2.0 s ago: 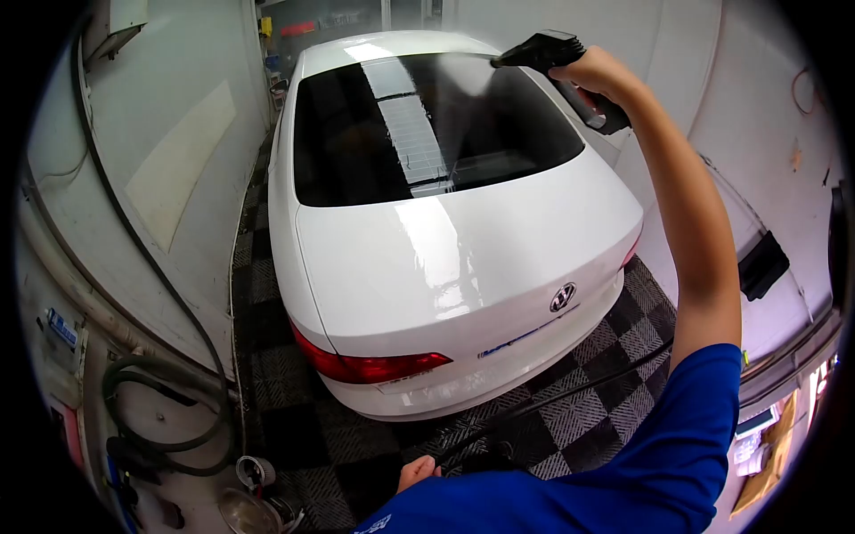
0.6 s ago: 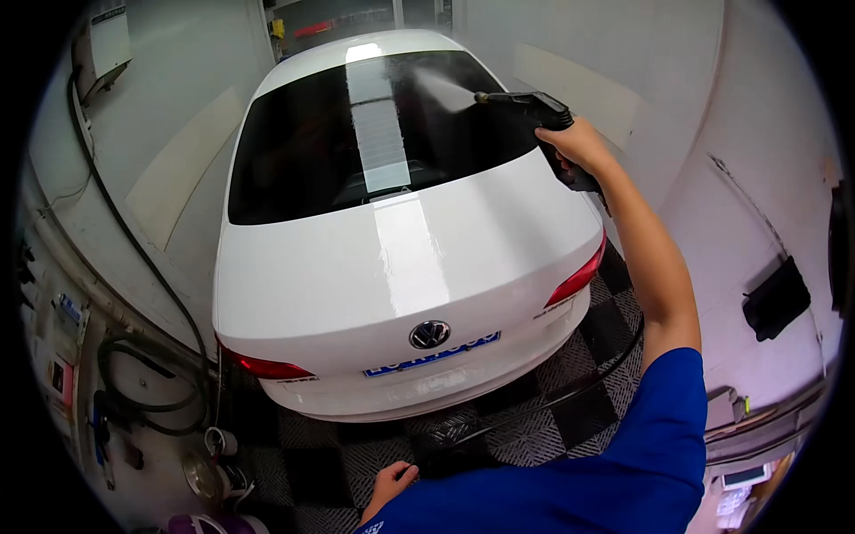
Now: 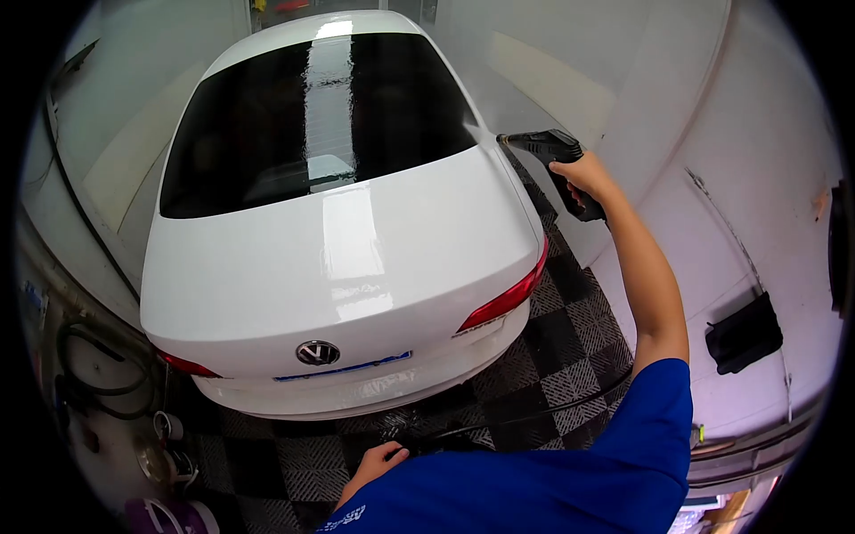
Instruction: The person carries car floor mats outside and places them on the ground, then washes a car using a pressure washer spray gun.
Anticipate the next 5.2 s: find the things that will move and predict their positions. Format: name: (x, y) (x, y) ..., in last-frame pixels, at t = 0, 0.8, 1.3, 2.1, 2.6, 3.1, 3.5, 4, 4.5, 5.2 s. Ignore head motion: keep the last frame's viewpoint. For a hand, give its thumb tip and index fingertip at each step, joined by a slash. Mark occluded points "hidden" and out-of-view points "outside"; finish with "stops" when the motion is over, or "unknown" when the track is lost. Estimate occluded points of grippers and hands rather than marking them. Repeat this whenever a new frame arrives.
black pressure washer spray gun: (556, 147) (545, 83) (532, 88) (532, 81) (565, 144) (634, 239) (666, 386) (665, 395) (668, 314) (631, 322)
black pressure washer hose: (521, 418) (514, 359) (514, 363) (523, 359) (539, 398) (551, 463) (568, 523) (615, 498) (628, 446) (626, 445)
left hand: (405, 446)/(403, 447) (442, 437)/(441, 443) (440, 446)/(438, 452) (454, 444)/(452, 449) (444, 457)/(439, 459) (430, 494)/(423, 489) (467, 503)/(461, 495) (541, 484)/(534, 477) (573, 468)/(561, 466) (576, 459)/(566, 457)
right hand: (555, 161)/(569, 172) (536, 97)/(544, 112) (525, 99)/(534, 112) (526, 94)/(533, 106) (560, 154)/(572, 166) (627, 255)/(635, 267) (665, 403)/(668, 411) (666, 413)/(667, 416) (670, 327)/(671, 337) (632, 330)/(636, 336)

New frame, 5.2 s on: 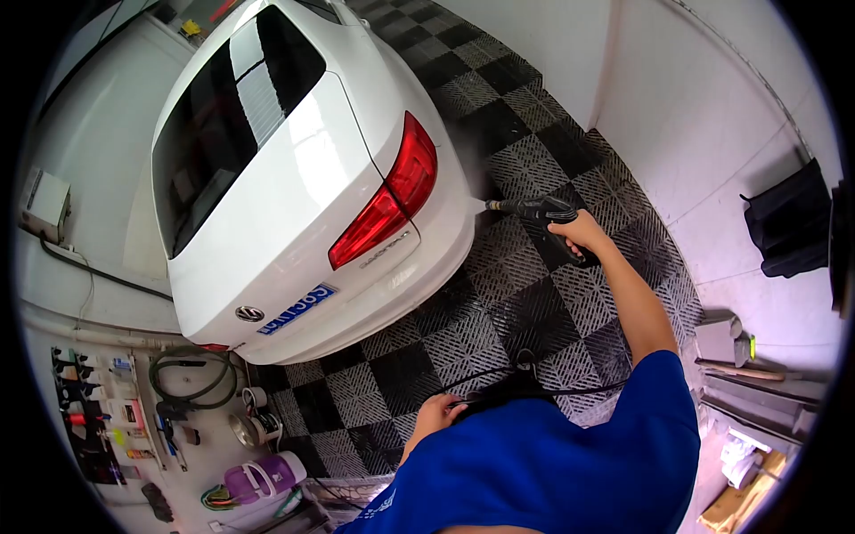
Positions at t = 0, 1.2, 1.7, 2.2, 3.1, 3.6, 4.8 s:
black pressure washer spray gun: (550, 211) (546, 202) (538, 273) (558, 323) (497, 448) (432, 481) (281, 451)
black pressure washer hose: (558, 392) (513, 385) (524, 409) (518, 443) (461, 507) (427, 507) (327, 492)
left hand: (466, 403)/(459, 397) (464, 421)/(454, 417) (463, 425)/(457, 425) (450, 445)/(447, 438) (406, 485)/(402, 477) (381, 489)/(380, 482) (301, 489)/(302, 489)
right hand: (553, 223)/(565, 230) (543, 210)/(549, 219) (539, 283)/(549, 288) (558, 340)/(567, 338) (493, 476)/(508, 474) (431, 498)/(443, 503) (284, 462)/(292, 460)

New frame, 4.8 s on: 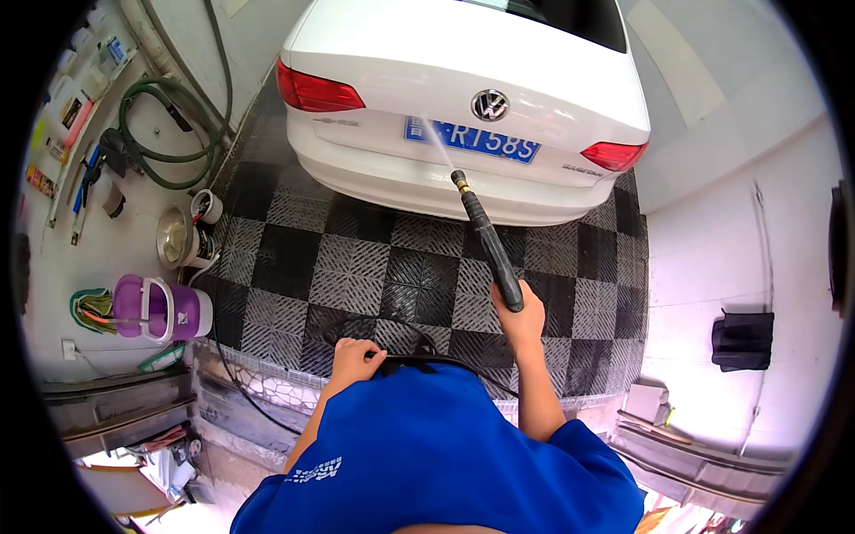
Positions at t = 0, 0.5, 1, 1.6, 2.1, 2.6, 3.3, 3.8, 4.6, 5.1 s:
black pressure washer spray gun: (501, 267) (555, 286) (605, 319) (602, 320) (546, 307) (610, 324) (552, 311) (621, 300) (573, 299) (515, 307)
black pressure washer hose: (454, 362) (481, 372) (495, 387) (492, 392) (479, 385) (490, 389) (490, 388) (517, 387) (507, 380) (459, 381)
left hand: (384, 351)/(377, 353) (405, 352)/(397, 352) (418, 356)/(410, 355) (415, 362)/(407, 361) (402, 365)/(394, 365) (411, 361)/(403, 360) (415, 361)/(408, 359) (426, 364)/(423, 357) (431, 367)/(429, 357) (399, 367)/(396, 359)
right hand: (495, 285)/(506, 286) (544, 302)/(551, 310) (591, 332)/(588, 340) (593, 336)/(590, 344) (540, 327)/(542, 333) (598, 338)/(594, 345) (546, 327)/(547, 336) (612, 306)/(607, 316) (566, 306)/(564, 313) (511, 323)/(516, 331)

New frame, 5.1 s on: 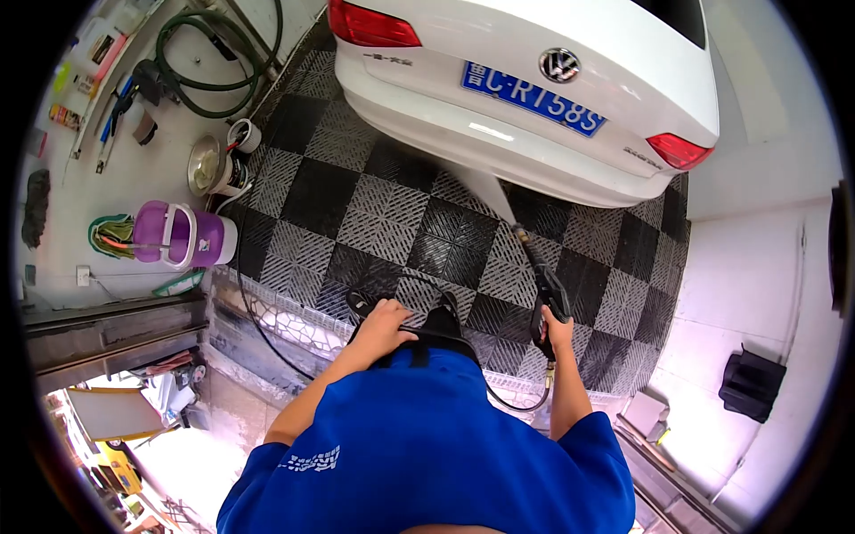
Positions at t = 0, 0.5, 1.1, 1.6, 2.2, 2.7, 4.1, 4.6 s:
black pressure washer spray gun: (549, 288) (466, 293) (386, 239) (281, 195) (178, 179) (181, 158) (295, 162) (271, 114)
black pressure washer hose: (474, 358) (339, 326) (249, 250) (207, 205) (155, 183) (159, 177) (202, 124) (212, 83)
left hand: (414, 331)/(412, 321) (311, 310)/(307, 300) (228, 229)/(228, 233) (197, 176)/(197, 183) (158, 144)/(160, 149) (162, 136)/(164, 139) (189, 114)/(194, 112) (206, 77)/(210, 78)
right hand: (542, 304)/(545, 313) (454, 311)/(458, 319) (371, 262)/(375, 273) (265, 212)/(266, 223) (165, 195)/(170, 199) (169, 170)/(174, 175) (279, 167)/(284, 178) (257, 121)/(262, 130)

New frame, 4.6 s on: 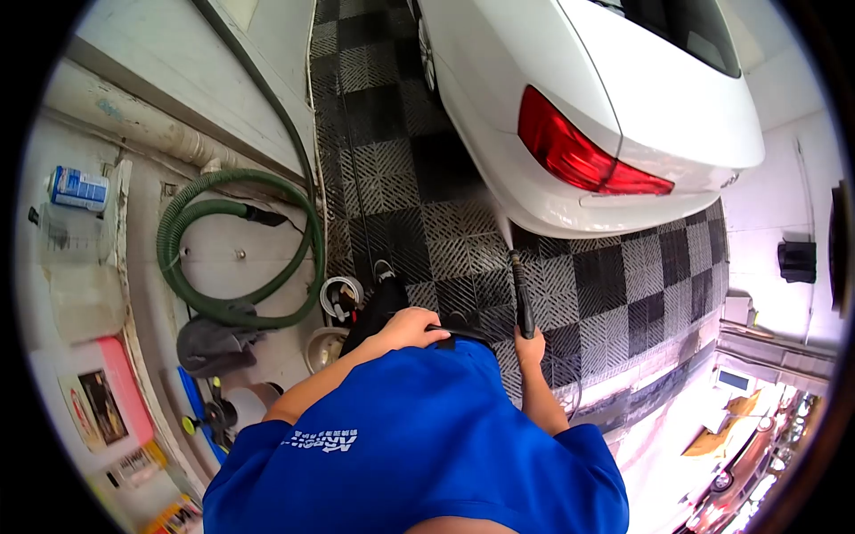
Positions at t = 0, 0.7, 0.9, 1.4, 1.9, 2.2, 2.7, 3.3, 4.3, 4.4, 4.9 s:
black pressure washer spray gun: (522, 304) (455, 235) (463, 220) (494, 267) (600, 185) (568, 145) (542, 101) outside hidden hidden hidden
black pressure washer hose: (478, 336) (394, 261) (394, 243) (418, 254) (458, 237) (469, 217) (469, 201) (462, 15) outside outside outside
left hand: (446, 332)/(435, 324) (362, 251)/(354, 245) (358, 230)/(350, 227) (390, 228)/(382, 224) (395, 190)/(384, 190) (405, 177)/(396, 179) (413, 150)/(403, 156) (366, 17)/(363, 34) outside outside outside
right hand: (517, 323)/(524, 327) (449, 257)/(462, 262) (453, 240)/(467, 248) (479, 293)/(494, 302) (563, 215)/(571, 234) (546, 177)/(558, 194) (525, 126)/(543, 137) outside unknown

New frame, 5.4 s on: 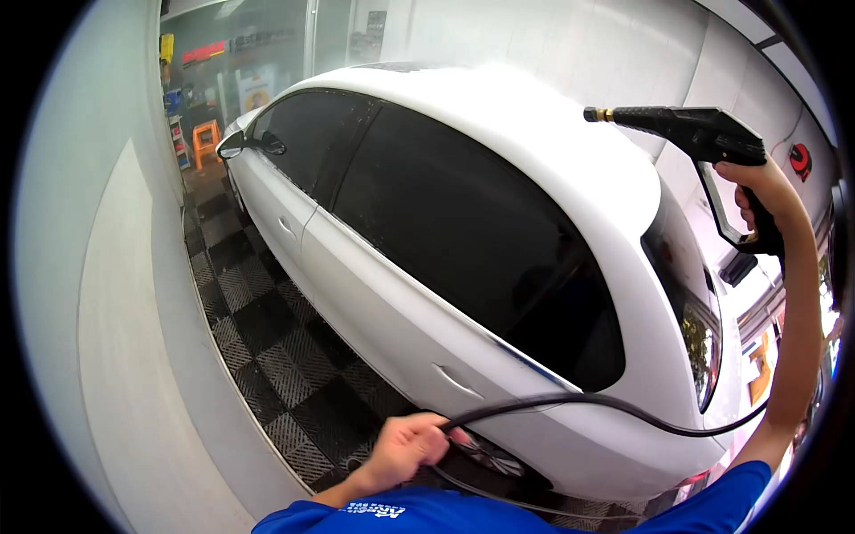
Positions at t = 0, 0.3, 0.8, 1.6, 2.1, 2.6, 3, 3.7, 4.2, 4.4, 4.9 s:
black pressure washer spray gun: (705, 133) (619, 76) (590, 46) (578, 57) (562, 52) (477, 21) (455, 20) (410, 18) (365, 9) (344, 10) (309, 32)
black pressure washer hose: (594, 399) (516, 360) (477, 292) (445, 187) (416, 170) (370, 186) (332, 191) (273, 203) (254, 191) (249, 183) (252, 153)
left hand: (439, 424)/(464, 435) (350, 380)/(371, 382) (321, 322)/(337, 322) (341, 210)/(361, 224) (325, 188)/(345, 205) (273, 202)/(289, 209) (253, 206)/(268, 211) (237, 220)/(249, 226) (223, 215)/(233, 218) (217, 211)/(226, 213) (216, 178)/(225, 180)
right hand: (720, 164)/(729, 175) (635, 99)/(646, 112) (596, 62)/(611, 72) (580, 66)/(585, 68) (567, 60)/(572, 60) (478, 30)/(491, 34) (456, 27)/(468, 29) (406, 20)/(422, 29) (357, 18)/(379, 21) (339, 13)/(355, 16) (307, 35)/(317, 36)

